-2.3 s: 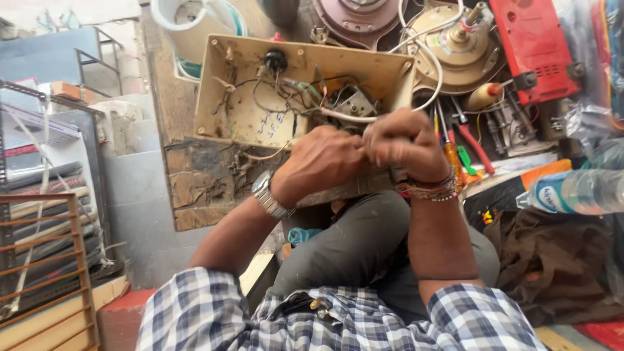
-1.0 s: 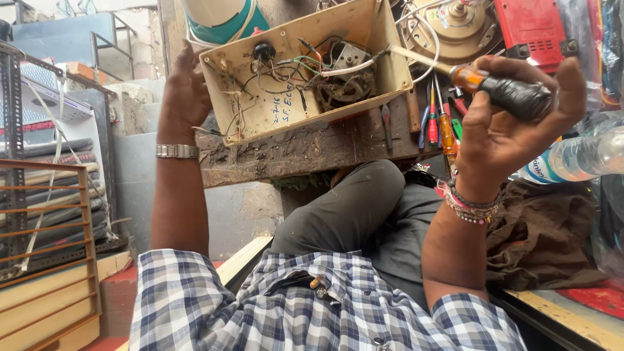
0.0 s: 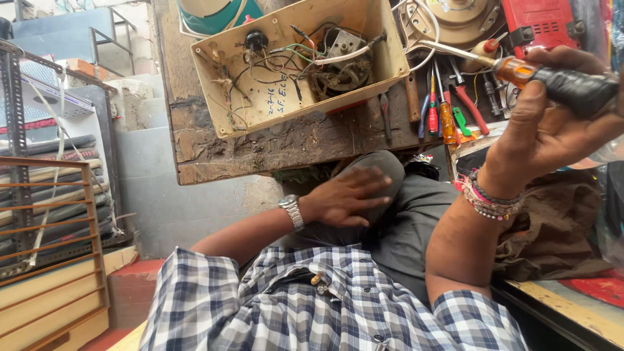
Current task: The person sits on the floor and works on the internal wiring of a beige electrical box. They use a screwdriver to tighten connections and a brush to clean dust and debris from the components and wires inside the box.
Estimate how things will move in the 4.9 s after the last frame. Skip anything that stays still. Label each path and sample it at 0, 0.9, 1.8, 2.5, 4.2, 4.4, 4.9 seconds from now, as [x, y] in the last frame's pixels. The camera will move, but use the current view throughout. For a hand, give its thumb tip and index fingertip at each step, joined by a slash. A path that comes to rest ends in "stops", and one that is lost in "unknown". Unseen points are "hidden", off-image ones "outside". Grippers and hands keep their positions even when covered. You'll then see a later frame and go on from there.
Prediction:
orange screwdriver with black-taped handle: [531, 75] [501, 74] [483, 76] [471, 75] [461, 71] [463, 71] [452, 71]
left hand: [372, 221]/[394, 195] [356, 65]/[351, 69] [338, 82]/[321, 87] [322, 77]/[319, 74] [307, 41]/[303, 52] [316, 40]/[304, 55] [318, 47]/[312, 59]
right hand: [537, 86]/outside [501, 83]/[585, 71] [481, 90]/[563, 68] [467, 84]/[540, 57] [457, 82]/[479, 57] [459, 80]/[481, 56] [447, 82]/[503, 48]

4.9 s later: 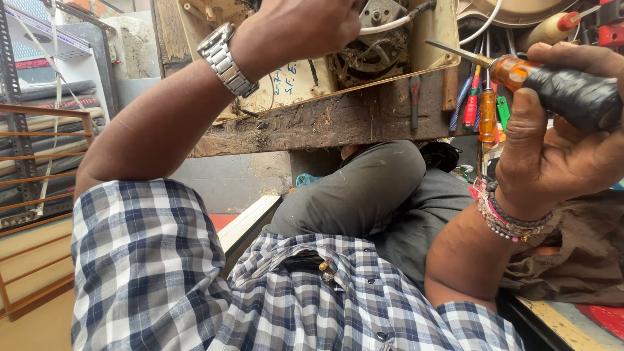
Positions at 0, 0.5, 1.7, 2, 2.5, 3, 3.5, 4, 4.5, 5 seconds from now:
left hand: [349, 12]/[339, 27] outside/[143, 9] [354, 51]/[353, 49] [368, 39]/[350, 48] unknown
right hand: [518, 88]/[621, 59] [529, 78]/[575, 52] [523, 89]/outside [520, 92]/outside [517, 86]/outside [519, 89]/[618, 63] [517, 93]/[612, 68] [523, 89]/[597, 66] [523, 85]/[575, 66] [523, 97]/[584, 70]

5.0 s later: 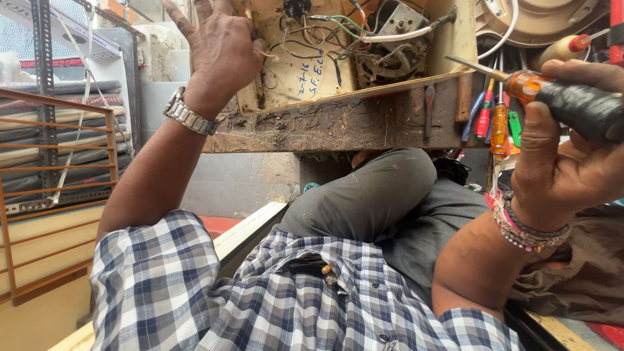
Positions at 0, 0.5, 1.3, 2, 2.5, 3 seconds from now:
beige electrical box with motor and wiring: [346, 47] [343, 60] [343, 55] [343, 55] [347, 55] [357, 72]
orange screwdriver with black-taped handle: [546, 92] [520, 89] [551, 87] [512, 74] [493, 68] [492, 83]
left hand: [262, 48]/[249, 47] [235, 56]/[224, 62] [185, 40]/[173, 50] [295, 80]/[278, 54] outside [343, 8]/outside
right hand: [530, 102]/[588, 78] [512, 103]/[579, 71] [536, 94]/[553, 80] unknown

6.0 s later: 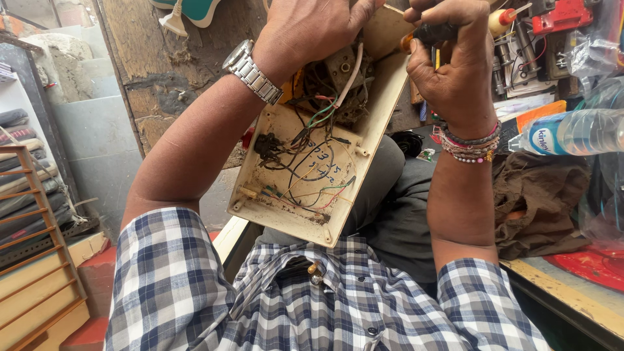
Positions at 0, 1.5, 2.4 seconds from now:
beige electrical box with motor and wiring: [327, 122] [326, 119] [322, 107]
orange screwdriver with black-taped handle: [424, 36] [431, 23] hidden
left hand: [365, 3]/outside [413, 55]/[409, 13] [411, 36]/[417, 12]
right hand: [413, 42]/[434, 20] outside outside

